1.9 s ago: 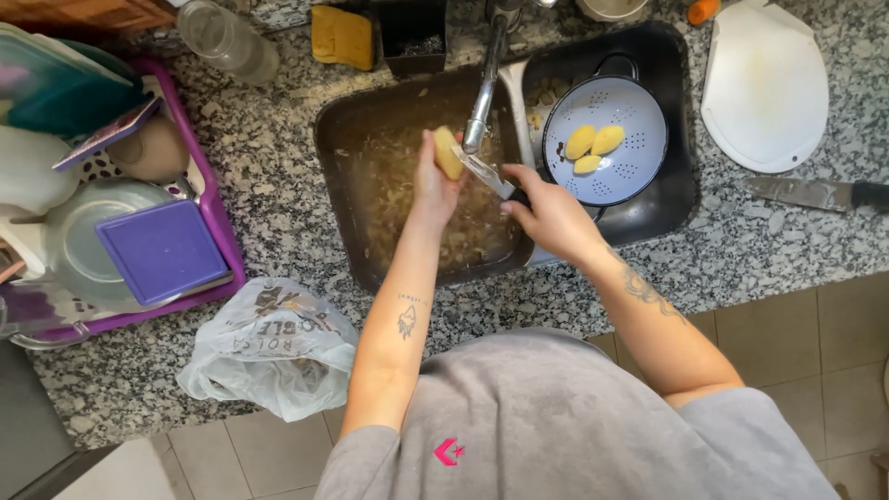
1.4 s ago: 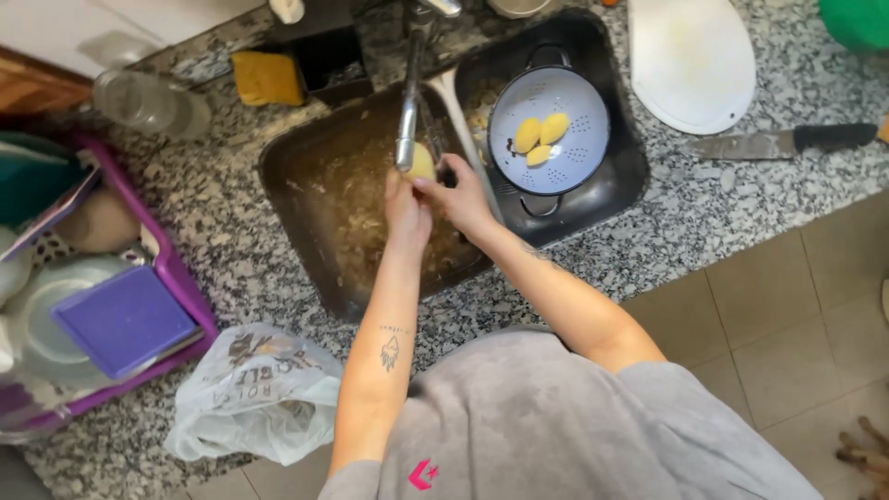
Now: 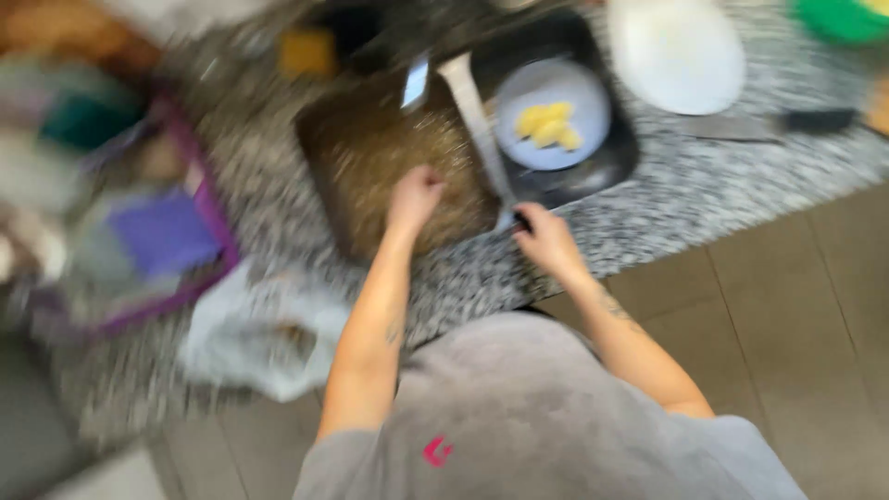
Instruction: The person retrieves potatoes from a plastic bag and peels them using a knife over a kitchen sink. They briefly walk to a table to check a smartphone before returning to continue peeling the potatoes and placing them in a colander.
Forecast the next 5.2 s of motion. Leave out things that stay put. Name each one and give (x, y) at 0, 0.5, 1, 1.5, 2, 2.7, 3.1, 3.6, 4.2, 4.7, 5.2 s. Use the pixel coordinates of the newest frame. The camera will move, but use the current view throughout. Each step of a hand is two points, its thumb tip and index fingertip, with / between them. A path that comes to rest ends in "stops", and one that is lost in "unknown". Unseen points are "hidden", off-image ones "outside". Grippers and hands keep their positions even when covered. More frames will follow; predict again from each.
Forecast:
black-handled peeler: (511, 208) (397, 230) (304, 236) (347, 278) (433, 245) (495, 174) (528, 149) (457, 101) (483, 42) (455, 6) (432, 189)
long brown potato: hidden hidden hidden (287, 268) (276, 330) (309, 235) (448, 151) (422, 126) (422, 123) (408, 159) (381, 205)
white plastic bag: (264, 333) (264, 333) (285, 309) (299, 296) (273, 337) stops
left hand: (448, 195)/(438, 192) (290, 295)/(305, 291) (237, 338)/(242, 310) (293, 285)/(274, 264) (283, 340)/(265, 341) (296, 249)/(318, 215) (452, 122)/(444, 130) (398, 99)/(421, 112) (413, 104)/(432, 114) (430, 157)/(413, 149) (413, 217)/(383, 205)
right hand: (516, 233)/(513, 208) (401, 269)/(420, 260) (330, 285)/(322, 266) (358, 328)/(373, 297) (439, 286)/(455, 273) (495, 214)/(508, 210) (521, 183)/(529, 184) (429, 128)/(445, 134) (469, 81)/(481, 66) (464, 31)/outside (455, 204)/(455, 187)

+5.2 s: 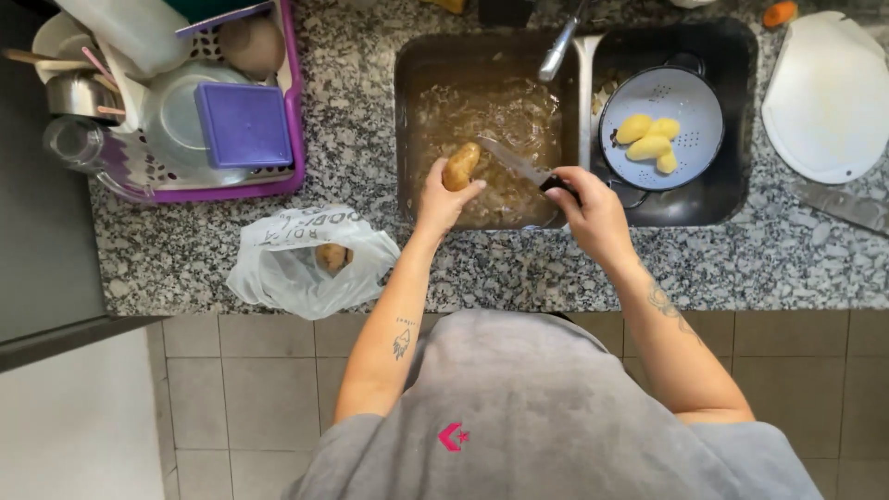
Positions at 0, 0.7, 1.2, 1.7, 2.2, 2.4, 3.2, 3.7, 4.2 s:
black-handled peeler: (529, 169) (522, 187) (531, 308) (541, 187) (634, 216) (816, 268) (713, 283) (635, 294) (594, 232)
long brown potato: (461, 165) (477, 194) (437, 189) (434, 199) (479, 200) (495, 201) (513, 204) (428, 230) (447, 224)
orange cloth: hidden hidden hidden hidden hidden hidden outside (524, 258) (484, 258)
left hand: (490, 188)/(462, 165) (486, 211)/(474, 195) (456, 206)/(440, 195) (460, 216)/(444, 197) (504, 221)/(483, 202) (519, 220)/(499, 200) (543, 213)/(521, 210) (461, 240)/(437, 227) (477, 238)/(454, 226)
right hand: (547, 191)/(552, 175) (553, 213)/(537, 190) (525, 283)/(510, 295) (544, 191)/(542, 192) (618, 243)/(632, 239) (774, 268)/(789, 278) outside (609, 278)/(638, 276) (590, 258)/(604, 250)

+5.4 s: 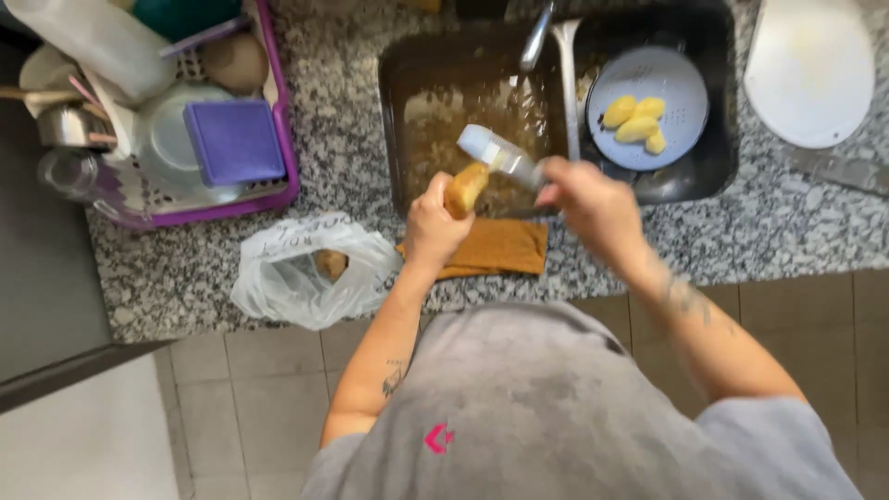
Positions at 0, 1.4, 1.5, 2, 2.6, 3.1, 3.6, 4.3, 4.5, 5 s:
black-handled peeler: (515, 164) (555, 137) (512, 194) (521, 173) (530, 175) (510, 194) (501, 198) (616, 142) (669, 81) (634, 55)
long brown potato: (465, 189) (477, 181) (479, 184) (474, 196) (474, 193) (479, 188) (481, 182) (445, 204) stops
left hand: (473, 209)/(458, 182) (488, 221)/(472, 190) (487, 219)/(471, 189) (487, 225)/(470, 193) (489, 224)/(473, 191) (491, 225)/(472, 203) (486, 227)/(468, 204) (454, 232)/(442, 212) (454, 233)/(442, 214) (453, 237)/(443, 222)
right hand: (541, 189)/(542, 164) (566, 177)/(568, 154) (552, 200)/(543, 179) (555, 188)/(550, 165) (557, 191)/(555, 166) (549, 200)/(549, 178) (536, 200)/(535, 185) (595, 147)/(607, 143) (633, 83)/(646, 93) (606, 64)/(614, 80)

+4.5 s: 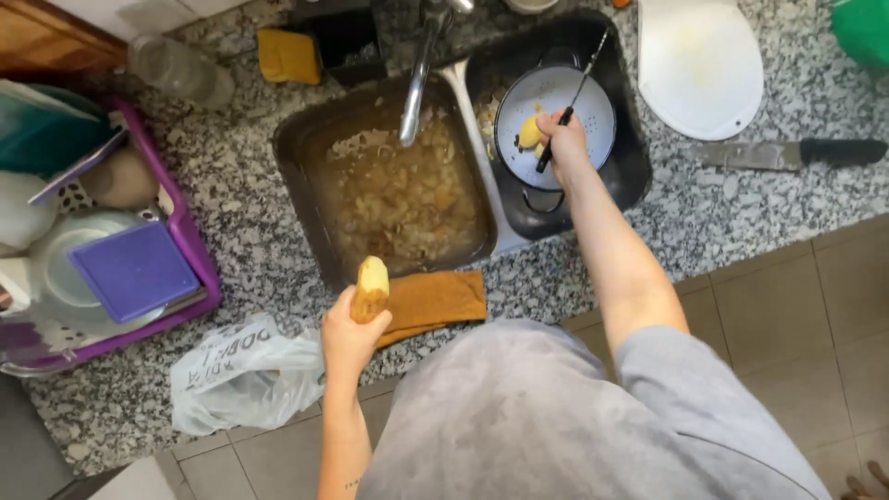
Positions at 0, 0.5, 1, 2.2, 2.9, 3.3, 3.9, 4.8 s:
black-handled peeler: (569, 108) (535, 80) (536, 97) (405, 288) (415, 255) (422, 240) (393, 212) (434, 340)
long brown potato: (369, 289) (369, 291) (369, 299) (372, 318) (376, 293) (378, 295) (385, 274) (343, 289)
left hand: (385, 316)/(370, 298) (385, 321)/(373, 306) (387, 326)/(373, 313) (402, 346)/(374, 314) (395, 316)/(369, 299) (402, 325)/(370, 306) (353, 289)/(381, 271) (328, 293)/(350, 290)
right hand: (536, 116)/(551, 123) (510, 93)/(522, 106) (508, 101)/(516, 112) (443, 286)/(426, 267) (443, 279)/(438, 256) (448, 264)/(446, 239) (399, 256)/(397, 251) (453, 345)/(447, 335)

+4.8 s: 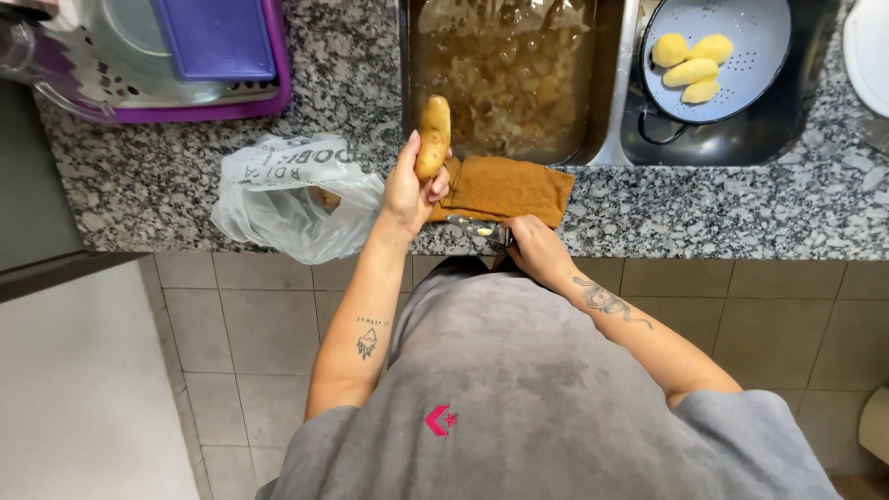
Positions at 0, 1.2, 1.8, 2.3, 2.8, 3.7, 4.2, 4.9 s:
black-handled peeler: (493, 233) (570, 42) (519, 130) (551, 90) (503, 167) (505, 153) (508, 139) (516, 172)
long brown potato: (433, 136) (483, 122) (479, 140) (486, 150) (487, 132) (479, 139) (470, 142) (495, 138)
left hand: (417, 134)/(439, 141) (466, 106)/(492, 122) (468, 127)/(471, 141) (476, 123)/(484, 134) (458, 112)/(477, 122) (456, 122)/(469, 136) (452, 123)/(466, 140) (463, 125)/(489, 135)
right hand: (510, 246)/(511, 232) (589, 91)/(589, 74) (561, 140)/(557, 128) (581, 110)/(581, 89) (529, 188)/(532, 172) (535, 172)/(535, 157) (542, 148)/(538, 131) (541, 196)/(543, 177)

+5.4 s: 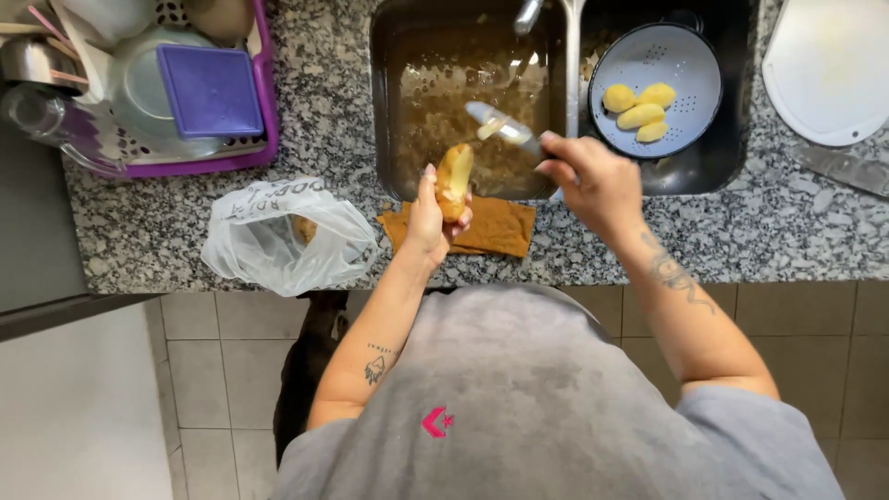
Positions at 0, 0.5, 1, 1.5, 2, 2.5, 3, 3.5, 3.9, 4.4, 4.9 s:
black-handled peeler: (522, 136) (490, 155) (496, 120) (475, 150) (476, 138) (494, 123) (468, 151) (513, 103) (482, 131) (510, 121) (494, 143)
long brown potato: (453, 181) (459, 173) (454, 146) (458, 150) (454, 149) (446, 156) (458, 149) (448, 154) (448, 158) (454, 147) (458, 167)
left hand: (431, 169)/(462, 183) (437, 153)/(470, 178) (432, 137)/(459, 156) (428, 138)/(462, 153) (424, 143)/(460, 153) (419, 137)/(459, 155) (428, 143)/(464, 157) (422, 135)/(447, 142) (422, 141)/(442, 142) (440, 146)/(450, 125) (478, 185)/(464, 164)
right hand: (539, 169)/(542, 149) (520, 166)/(516, 152) (517, 152)/(519, 137) (501, 165)/(494, 148) (506, 162)/(497, 144) (522, 143)/(518, 128) (488, 172)/(488, 154) (526, 135)/(530, 119) (505, 154)/(504, 137) (523, 145)/(528, 124) (521, 171)/(517, 150)

